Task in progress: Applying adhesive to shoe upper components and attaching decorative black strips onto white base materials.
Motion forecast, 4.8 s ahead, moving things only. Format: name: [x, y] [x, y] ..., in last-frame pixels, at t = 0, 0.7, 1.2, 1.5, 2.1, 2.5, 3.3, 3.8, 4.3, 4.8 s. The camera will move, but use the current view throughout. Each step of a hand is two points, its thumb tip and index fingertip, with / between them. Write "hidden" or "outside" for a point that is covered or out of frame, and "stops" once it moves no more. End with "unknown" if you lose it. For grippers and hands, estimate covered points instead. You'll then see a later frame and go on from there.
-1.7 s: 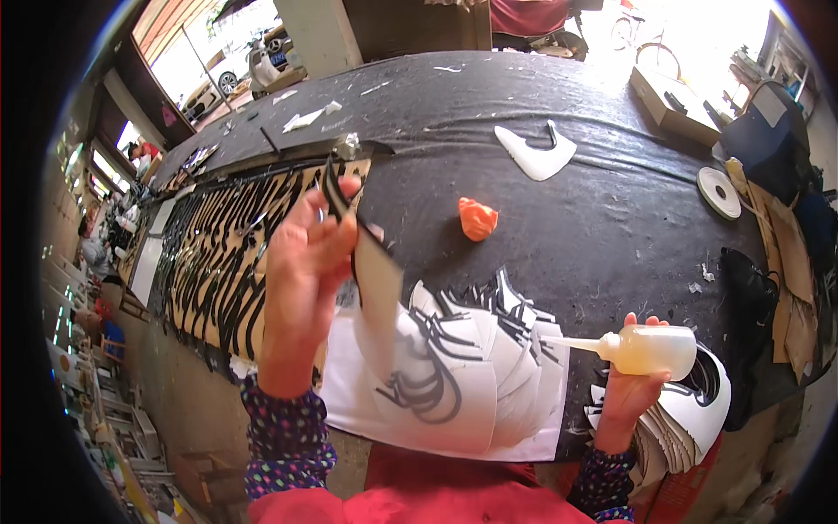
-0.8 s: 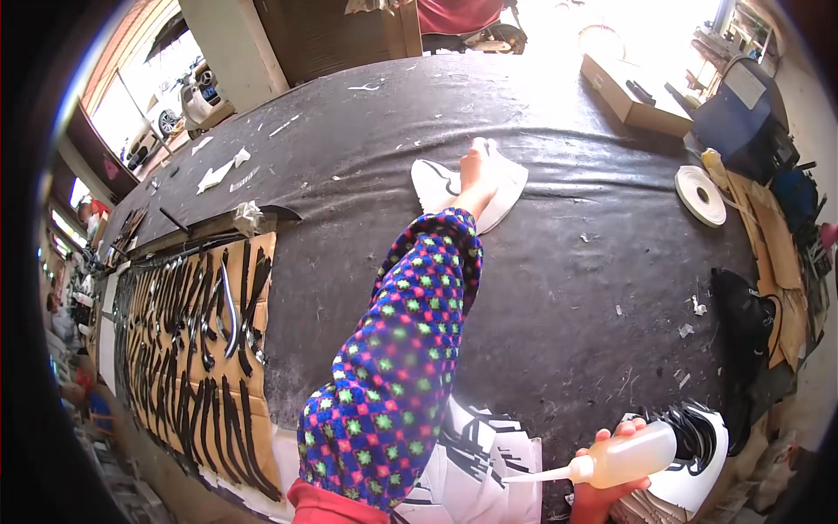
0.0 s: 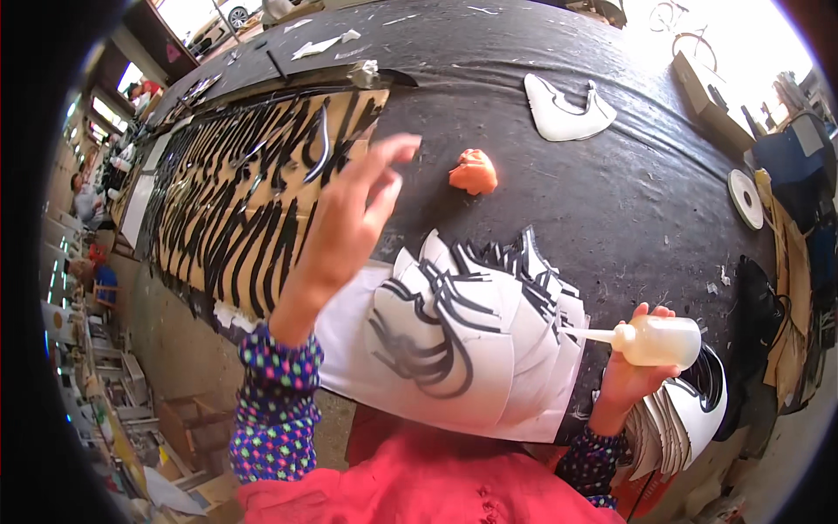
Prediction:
translucent glue squeeze bottle: [657, 342] [656, 331] [654, 330] [652, 329] [654, 332] [656, 341] [632, 440] [622, 444] [626, 444] [620, 447]
white shoe upper with black trim: [481, 354] [481, 354] [481, 354] [481, 354] [481, 354] [494, 366] [446, 434] stops
left hand: [398, 189]/[407, 145] [355, 344]/[358, 316] [379, 381]/[381, 356] [407, 420]/[392, 402] [453, 368]/[440, 328] [483, 411]/[475, 359] [463, 431]/[472, 371] [463, 436]/[480, 376] [466, 436]/[486, 378] [467, 436]/[487, 378]
right hand: [679, 375]/[673, 313] [677, 365]/[667, 303] [675, 361]/[664, 300] [672, 360]/[662, 301] [676, 362]/[663, 304] [680, 376]/[672, 312] [658, 477]/[674, 406] [628, 475]/[660, 408] [649, 469]/[664, 411] [633, 480]/[657, 418]

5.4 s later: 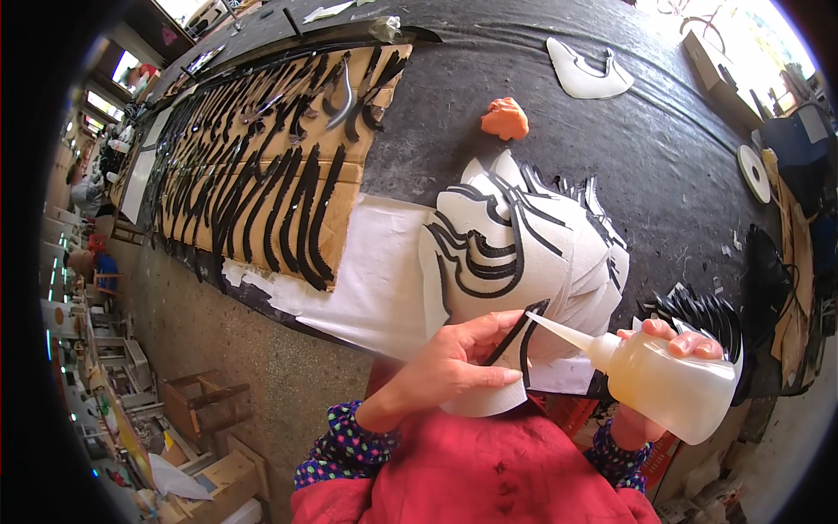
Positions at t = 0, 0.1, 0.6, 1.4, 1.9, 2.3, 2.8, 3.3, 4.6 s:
translucent glue squeeze bottle: [668, 383] [671, 378] [667, 384] [673, 381] [674, 381] [674, 383] [671, 390] [678, 378] [694, 327]
white shoe upper with black trim: [499, 376] [498, 376] [498, 377] [497, 377] [499, 377] [499, 377] [500, 377] [499, 378] [463, 344]
right hand: [648, 437]/[706, 348] [643, 435]/[706, 344] [646, 446]/[709, 353] [679, 403]/[701, 350] [687, 398]/[705, 350] [687, 403]/[703, 352] [686, 417]/[702, 359] [676, 416]/[702, 347] [694, 366]/[718, 293]

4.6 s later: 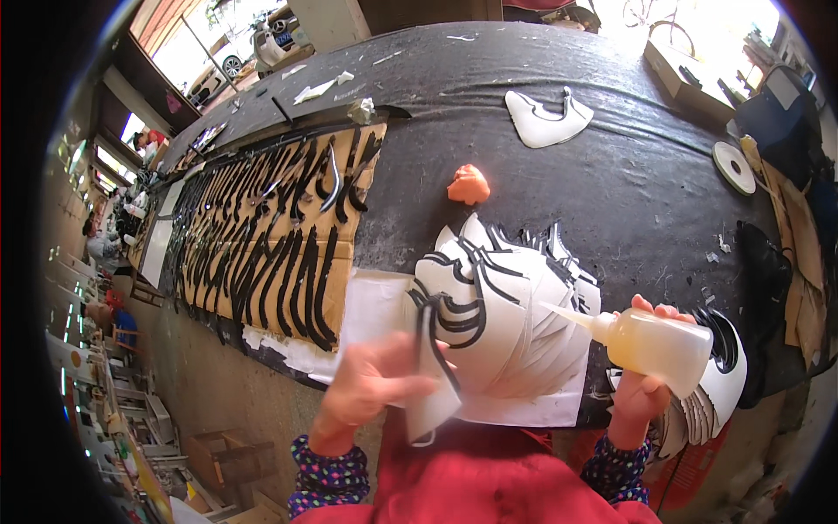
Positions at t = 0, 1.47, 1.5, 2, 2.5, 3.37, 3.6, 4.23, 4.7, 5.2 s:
translucent glue squeeze bottle: [655, 347] [677, 299] [678, 297] [676, 331] [674, 363] [643, 423] [642, 416] [630, 429] [624, 441] [624, 441]
white shoe upper with black trim: [433, 386] [557, 138] stops
white shoe upper with black trim: [504, 327] [504, 327] [504, 327] [508, 313] [483, 357] [474, 424] stops
left hand: [439, 386]/[442, 333] [554, 176]/[529, 173] [542, 203]/[509, 196] [519, 310]/[486, 290] [503, 351]/[493, 312] [503, 420]/[508, 388] stops
right hand: [654, 386]/[681, 308] [702, 329]/[691, 275] [702, 327]/[690, 273] [698, 368]/[690, 295] [698, 401]/[695, 329] [661, 447]/[679, 385] [658, 445]/[678, 381] [643, 462]/[664, 404] [631, 478]/[660, 413] [626, 475]/[658, 412]

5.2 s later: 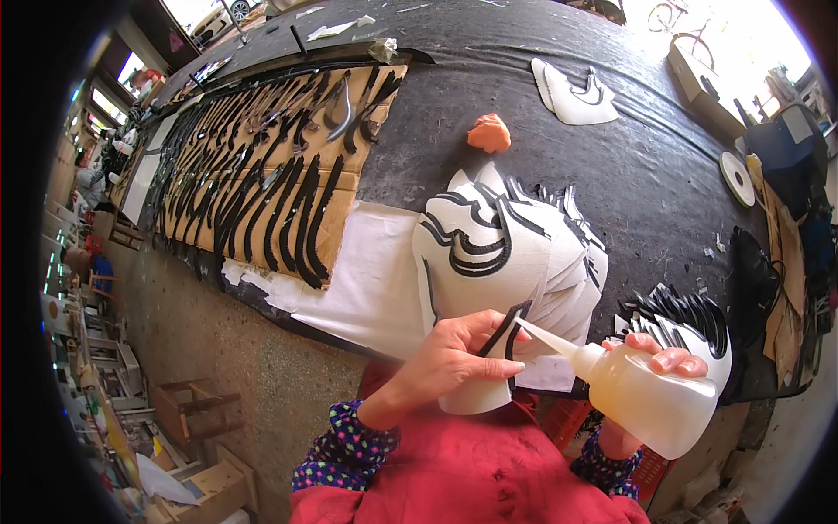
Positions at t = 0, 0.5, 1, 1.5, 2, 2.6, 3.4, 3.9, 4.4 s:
translucent glue squeeze bottle: [651, 396] [647, 398] [652, 391] [651, 400] [653, 405] [644, 402] [685, 269] [683, 282] [680, 278]
white shoe upper with black trim: [484, 375] [486, 376] [488, 376] [488, 378] [486, 379] [492, 383] [493, 125] [598, 111] [601, 118]
left hand: [519, 367]/[525, 337] [521, 371]/[526, 339] [519, 370]/[526, 342] [521, 371]/[524, 346] [517, 368]/[521, 343] [524, 379]/[532, 348] [501, 95]/[490, 68] [612, 118]/[601, 96] [606, 110]/[603, 88]
right hand: [652, 432]/[684, 367] [641, 437]/[677, 371] [660, 416]/[682, 363] [609, 457]/[684, 375] [661, 440]/[685, 380] [603, 459]/[677, 378] [689, 288]/[699, 249] [693, 308]/[693, 267] [691, 305]/[691, 262]

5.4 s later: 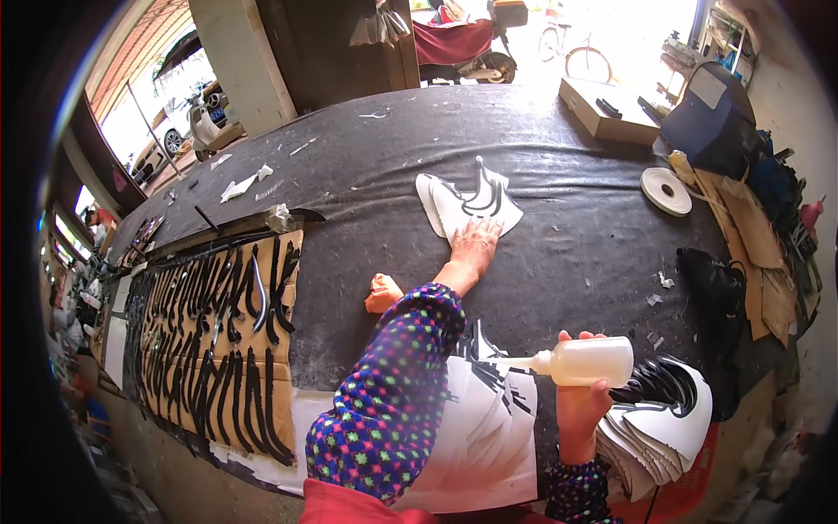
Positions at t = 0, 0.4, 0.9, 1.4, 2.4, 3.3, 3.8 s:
translucent glue squeeze bottle: [588, 362] [588, 362] [586, 362] [587, 362] [591, 361] [633, 461] [593, 506]
white shoe upper with black trim: [438, 435] [438, 435] [438, 435] [438, 435] [438, 435] [441, 467] [435, 520]
left hand: [491, 239]/[499, 219] [487, 248]/[502, 229] [474, 226]/[496, 191] [485, 238]/[501, 209] [454, 363]/[416, 353] [440, 460]/[431, 432] [446, 513]/[444, 479]
right hand: [606, 383]/[602, 333] [606, 383]/[601, 333] [606, 381]/[597, 331] [603, 379]/[598, 333] [614, 379]/[601, 329] [651, 501]/[655, 420] [623, 523]/[620, 475]

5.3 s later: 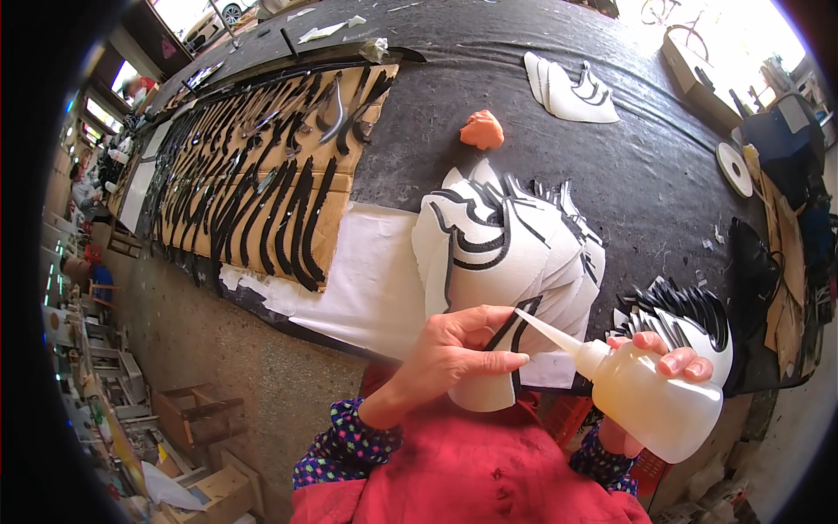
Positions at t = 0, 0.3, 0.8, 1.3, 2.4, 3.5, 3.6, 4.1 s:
right hand: [642, 455]/[688, 377] [651, 451]/[686, 379] [680, 416]/[697, 363] [677, 418]/[698, 364] [675, 426]/[692, 371] [653, 449]/[687, 378] [652, 450]/[683, 381] [648, 441]/[690, 373]

